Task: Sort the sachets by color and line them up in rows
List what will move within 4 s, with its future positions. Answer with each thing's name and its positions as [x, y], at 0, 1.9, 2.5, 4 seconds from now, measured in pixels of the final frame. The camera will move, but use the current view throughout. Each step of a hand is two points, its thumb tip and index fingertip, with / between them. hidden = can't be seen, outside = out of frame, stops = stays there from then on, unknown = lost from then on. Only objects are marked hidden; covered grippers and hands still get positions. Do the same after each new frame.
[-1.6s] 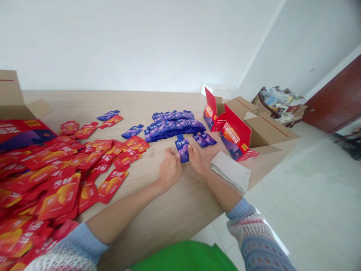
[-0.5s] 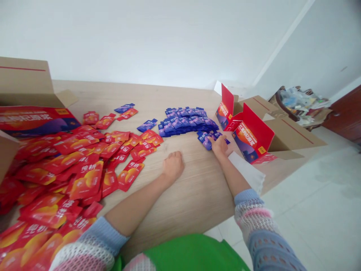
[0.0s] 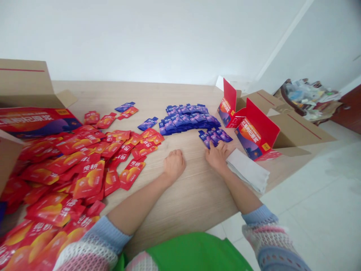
blue sachet: [148, 123] [142, 108] [194, 143] [198, 140]
left hand: [180, 156]/[182, 156] [149, 107]/[148, 114] [192, 148]/[187, 144] [170, 136]/[173, 141]
right hand: [208, 148]/[212, 141] [204, 144]/[199, 143] [203, 142]/[198, 147] [199, 151]/[203, 143]

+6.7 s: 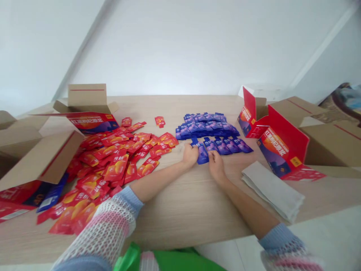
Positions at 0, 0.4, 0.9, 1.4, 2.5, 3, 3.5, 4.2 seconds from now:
blue sachet: [54, 194] [54, 194] [54, 194] [54, 194] [45, 191] [125, 175] [193, 161] [205, 147]
left hand: [195, 145]/[191, 144] [206, 160]/[206, 150] [203, 159]/[203, 152] [192, 173]/[192, 173] [44, 204]/[50, 201] unknown
right hand: [209, 151]/[207, 155] [210, 150]/[216, 147] [208, 153]/[210, 155] [205, 157]/[209, 158] [206, 158]/[209, 159] [206, 156]/[208, 158] [196, 160]/[194, 163] [212, 148]/[222, 144]

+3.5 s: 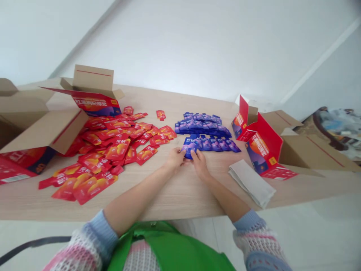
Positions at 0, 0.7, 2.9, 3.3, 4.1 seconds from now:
blue sachet: [190, 150] [201, 141] stops
right hand: [192, 149]/[190, 153] [206, 143]/[215, 141] [200, 150]/[198, 150] [195, 151]/[194, 152] [179, 159]/[186, 153]

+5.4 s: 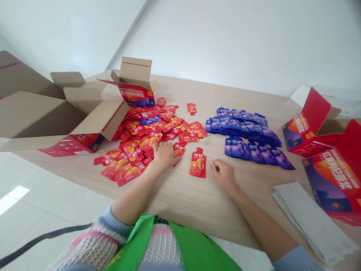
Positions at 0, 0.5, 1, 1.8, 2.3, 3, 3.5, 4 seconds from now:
red sachet: [198, 164] [198, 164] [209, 166] [208, 165] [209, 165] stops
red sachet: [178, 151] [192, 156] [204, 160] [201, 159] [200, 159] [199, 166] stops
red sachet: [160, 149] [160, 149] [160, 149] [160, 149] [160, 149] [159, 148] [159, 147] [209, 154]
left hand: [181, 156]/[171, 148] [185, 144]/[185, 149] [200, 160]/[200, 160] [196, 160]/[197, 157] [193, 155]/[196, 156] [175, 132]/[175, 133] [157, 140]/[148, 142] [203, 148]/[202, 156]
right hand: [211, 162]/[217, 172] [211, 169]/[210, 167] [212, 168]/[210, 171] [203, 176]/[205, 161] [197, 181]/[205, 160] [221, 160]/[228, 149] [223, 160]/[227, 152] [221, 162]/[216, 159]

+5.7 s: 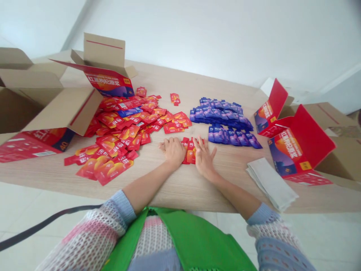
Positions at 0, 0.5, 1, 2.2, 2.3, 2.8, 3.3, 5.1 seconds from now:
red sachet: hidden hidden hidden [203, 145] [207, 149] [209, 152] [210, 156] [209, 156]
left hand: [178, 143]/[178, 144] [161, 130]/[162, 133] [135, 131]/[118, 131] [205, 153]/[199, 149] [208, 156]/[204, 155] [199, 149]/[199, 162] [178, 138]/[183, 146] [74, 167]/[67, 171]
right hand: [195, 150]/[192, 140] [196, 154]/[197, 142] [206, 150]/[207, 142] [211, 149]/[209, 148] [214, 151]/[211, 149] [217, 141]/[214, 149] [215, 143]/[214, 149] unknown

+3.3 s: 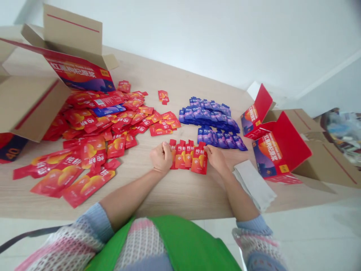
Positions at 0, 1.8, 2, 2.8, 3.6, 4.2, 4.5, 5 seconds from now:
red sachet: [58, 179] [58, 179] [58, 183] [44, 155] [209, 163] [209, 161] [208, 164] [208, 164]
red sachet: [89, 187] [89, 187] [89, 187] [89, 187] [89, 187] [89, 187] [89, 187] [100, 181]
left hand: [166, 142]/[172, 151] [30, 181]/[19, 188] [61, 181]/[36, 182] [42, 169]/[38, 180] [176, 188]/[181, 183] [180, 185]/[183, 175] [159, 172]/[165, 166] [102, 189]/[87, 177]

